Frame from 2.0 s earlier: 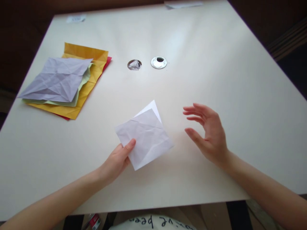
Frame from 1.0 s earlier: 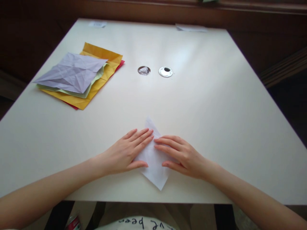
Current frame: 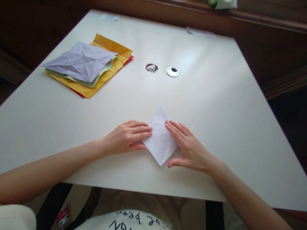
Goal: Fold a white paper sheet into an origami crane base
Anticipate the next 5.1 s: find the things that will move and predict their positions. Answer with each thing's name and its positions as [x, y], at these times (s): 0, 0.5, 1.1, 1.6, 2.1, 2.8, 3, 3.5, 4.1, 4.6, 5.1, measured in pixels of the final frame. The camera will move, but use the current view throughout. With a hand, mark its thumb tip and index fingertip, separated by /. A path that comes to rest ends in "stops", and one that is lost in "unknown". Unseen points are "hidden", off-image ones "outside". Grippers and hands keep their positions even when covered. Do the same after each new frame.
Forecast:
folded white origami paper: [161, 137] [159, 138] [160, 131] [159, 138] [157, 136] [159, 134] [159, 133] [165, 124] [168, 112] [172, 105] [169, 105]
left hand: [146, 148]/[153, 135] [144, 143]/[151, 137] [144, 139]/[150, 137] [143, 139]/[147, 139] [141, 140]/[152, 135] [142, 132]/[144, 134] [142, 131]/[141, 133] [155, 148]/[161, 139] [161, 124]/[163, 120] [166, 116]/[169, 108] [163, 115]/[170, 104]
right hand: [167, 166]/[166, 125] [165, 160]/[161, 131] [167, 164]/[160, 139] [169, 161]/[163, 139] [172, 148]/[162, 133] [173, 141]/[171, 141] [172, 140]/[172, 143] [175, 133]/[174, 135] [181, 114]/[182, 117] [188, 101]/[187, 103] [186, 108]/[190, 104]

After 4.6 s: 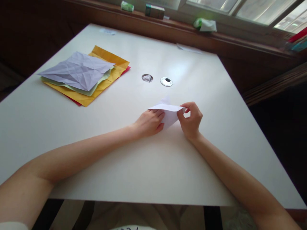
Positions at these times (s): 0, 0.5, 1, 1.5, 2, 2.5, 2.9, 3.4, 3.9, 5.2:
folded white origami paper: [168, 112] [165, 113] [164, 112] [164, 113] [165, 115] [166, 117] [167, 117] [165, 120] [165, 121] [161, 121]
left hand: [163, 123]/[165, 116] [160, 122]/[165, 112] [160, 125]/[168, 117] [160, 128]/[167, 112] [163, 133]/[171, 116] [161, 134]/[170, 115] [163, 136]/[172, 118] [162, 142]/[171, 124] [161, 142]/[171, 123] [159, 144]/[163, 134]
right hand: [181, 110]/[181, 111] [180, 116]/[184, 113] [178, 122]/[171, 122] [180, 123]/[173, 122] [174, 125]/[172, 125] [178, 128]/[175, 129] [178, 126]/[174, 127] [176, 129]/[173, 130] [177, 129]/[175, 130] [167, 126]/[162, 125]

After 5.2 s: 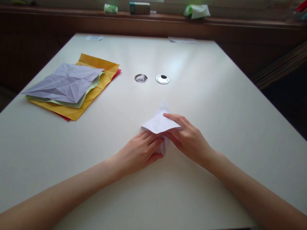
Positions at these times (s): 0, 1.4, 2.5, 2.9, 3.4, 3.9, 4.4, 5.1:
left hand: [162, 154]/[166, 141] [160, 160]/[169, 155] [159, 158]/[168, 152] [159, 161]/[170, 150] stops
right hand: [169, 131]/[163, 130] [170, 134]/[163, 121] [171, 132]/[163, 120] [174, 135]/[164, 130] [175, 135]/[163, 127] [175, 135]/[164, 127] [174, 134]/[164, 124] [174, 135]/[164, 127]

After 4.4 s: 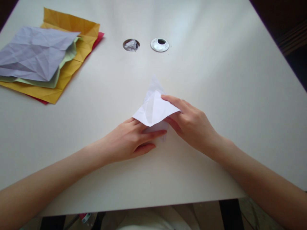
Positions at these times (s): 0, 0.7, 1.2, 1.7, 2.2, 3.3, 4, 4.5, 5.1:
folded white origami paper: [155, 110] [155, 109] [155, 109] [155, 109] [154, 109] [154, 109] [149, 110] stops
left hand: [152, 144]/[165, 133] [153, 143]/[165, 132] [153, 143]/[164, 133] [153, 148]/[166, 139] [155, 159]/[168, 138] [154, 149]/[158, 139] [152, 148]/[158, 137] [153, 147]/[159, 138] [159, 121]/[150, 128]
right hand: [169, 115]/[157, 104] [169, 116]/[158, 107] [169, 116]/[157, 106] [170, 115]/[157, 109] [168, 116]/[157, 106] [174, 115]/[163, 117] [170, 120]/[160, 122] [172, 138]/[162, 133] [166, 144]/[157, 139]

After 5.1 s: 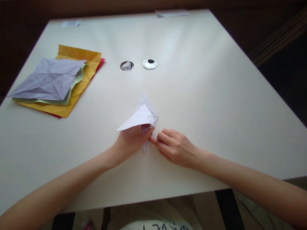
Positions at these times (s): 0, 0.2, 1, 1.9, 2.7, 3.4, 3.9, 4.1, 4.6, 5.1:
left hand: [152, 125]/[145, 131] [152, 127]/[144, 135] [153, 128]/[147, 131] [149, 127]/[145, 130] [154, 125]/[147, 129] [146, 131]/[148, 127] [145, 127]/[144, 128] [146, 128]/[144, 129] [146, 126]/[145, 123] [145, 127]/[145, 122]

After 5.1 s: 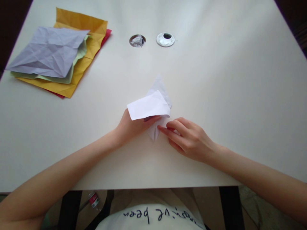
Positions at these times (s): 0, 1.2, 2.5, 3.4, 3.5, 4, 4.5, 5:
left hand: [157, 114]/[156, 110] [158, 114]/[158, 109] [155, 120]/[153, 122] [159, 125]/[166, 117] [160, 125]/[165, 117] [148, 134]/[163, 128] stops
right hand: [169, 133]/[162, 130] [167, 140]/[157, 138] [167, 140]/[157, 137] [169, 147]/[159, 138] [169, 148]/[159, 139] [169, 147]/[159, 138] [176, 131]/[166, 127] [177, 129]/[167, 122]

